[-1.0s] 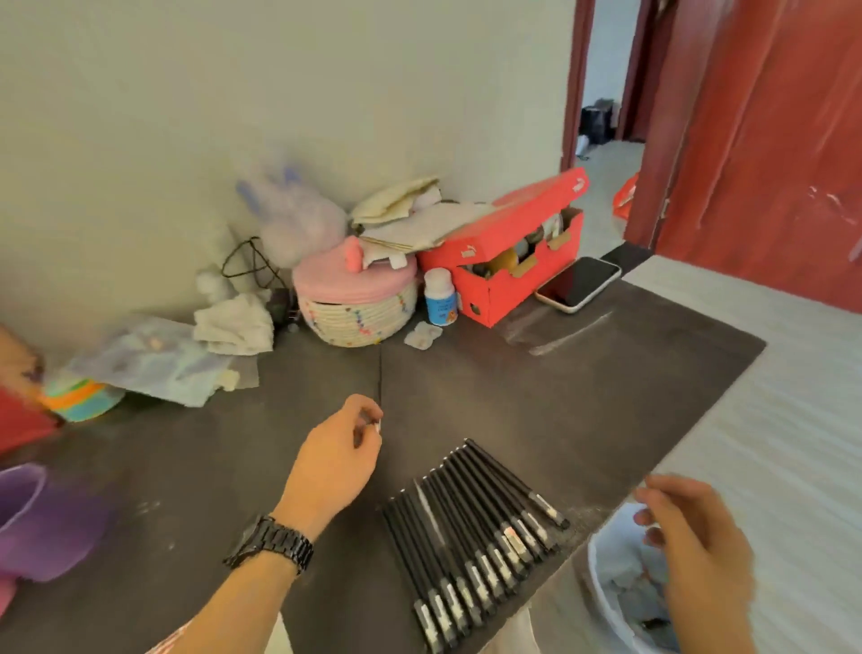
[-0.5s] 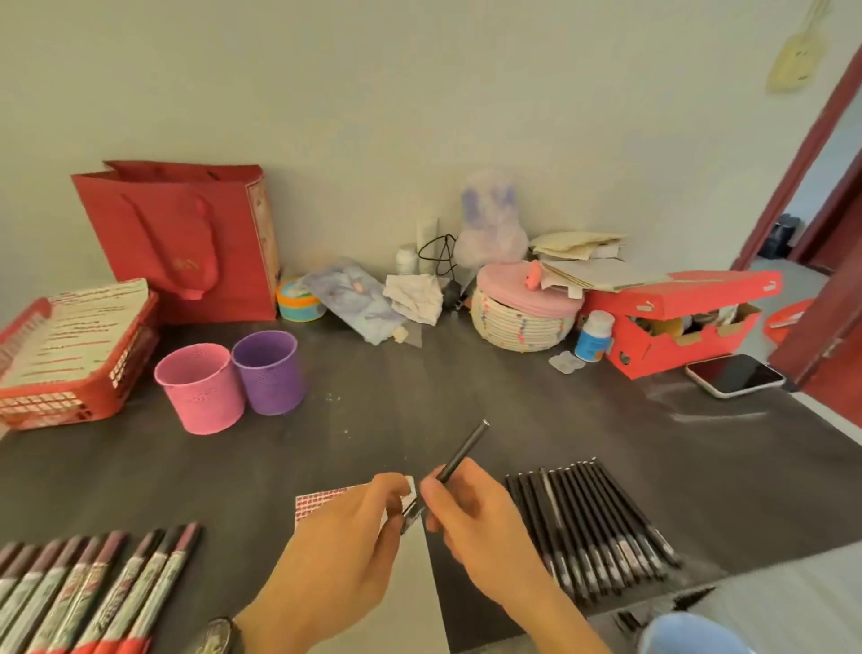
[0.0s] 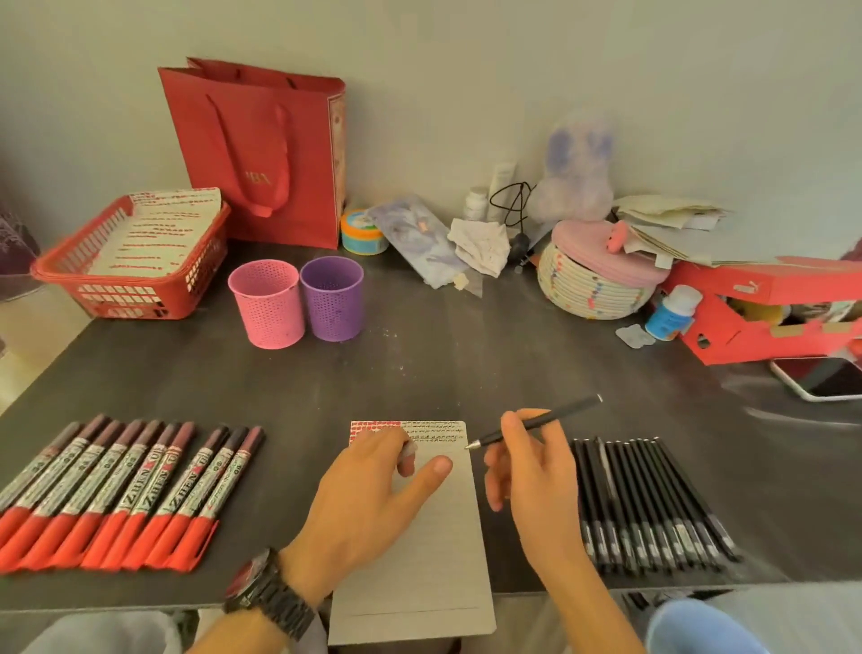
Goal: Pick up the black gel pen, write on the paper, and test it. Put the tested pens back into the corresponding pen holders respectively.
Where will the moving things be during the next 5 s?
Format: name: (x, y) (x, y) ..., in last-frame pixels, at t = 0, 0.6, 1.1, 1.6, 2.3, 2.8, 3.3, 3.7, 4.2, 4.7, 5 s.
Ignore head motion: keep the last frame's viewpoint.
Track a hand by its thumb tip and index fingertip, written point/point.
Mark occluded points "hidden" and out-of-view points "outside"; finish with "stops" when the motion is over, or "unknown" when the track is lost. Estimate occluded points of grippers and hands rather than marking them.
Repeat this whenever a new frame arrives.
black gel pen: (535, 422) (514, 415) (540, 415) (550, 452) hidden hidden hidden hidden hidden hidden hidden
small bunch of black gel pens: (601, 502) (601, 502) (601, 502) (601, 502) (593, 505) (475, 392) (293, 221) (309, 263) stops
large bunch of black gel pens: (667, 502) (667, 502) (667, 502) (667, 502) (656, 505) (595, 425) (361, 209) (314, 263) stops
bunch of red markers: (65, 494) (65, 494) (65, 494) (65, 494) (65, 494) (65, 494) (65, 494) (65, 494) (89, 491) (127, 376) (216, 225)
bunch of red markers: (182, 496) (182, 496) (182, 496) (182, 496) (182, 496) (182, 496) (182, 496) (182, 496) (217, 487) (279, 326) (320, 224)
left hand: (441, 460)/(402, 478) (423, 464)/(405, 445) (441, 436)/(456, 407) (517, 482)/(528, 427) (620, 482)/(569, 454) (493, 368)/(488, 372) (294, 187)/(305, 188) (307, 212)/(293, 195) (118, 473)/(21, 471) (139, 370)/(126, 365) (227, 201)/(210, 190)
right hand: (501, 416)/(499, 431) (470, 407)/(477, 434) (502, 391)/(494, 421) (520, 437)/(511, 462) (620, 477)/(668, 459) (557, 381)/(563, 388) (359, 178)/(351, 191) (319, 190)/(352, 192) (94, 471)/(213, 428) (189, 297)/(205, 282) (255, 182)/(276, 176)

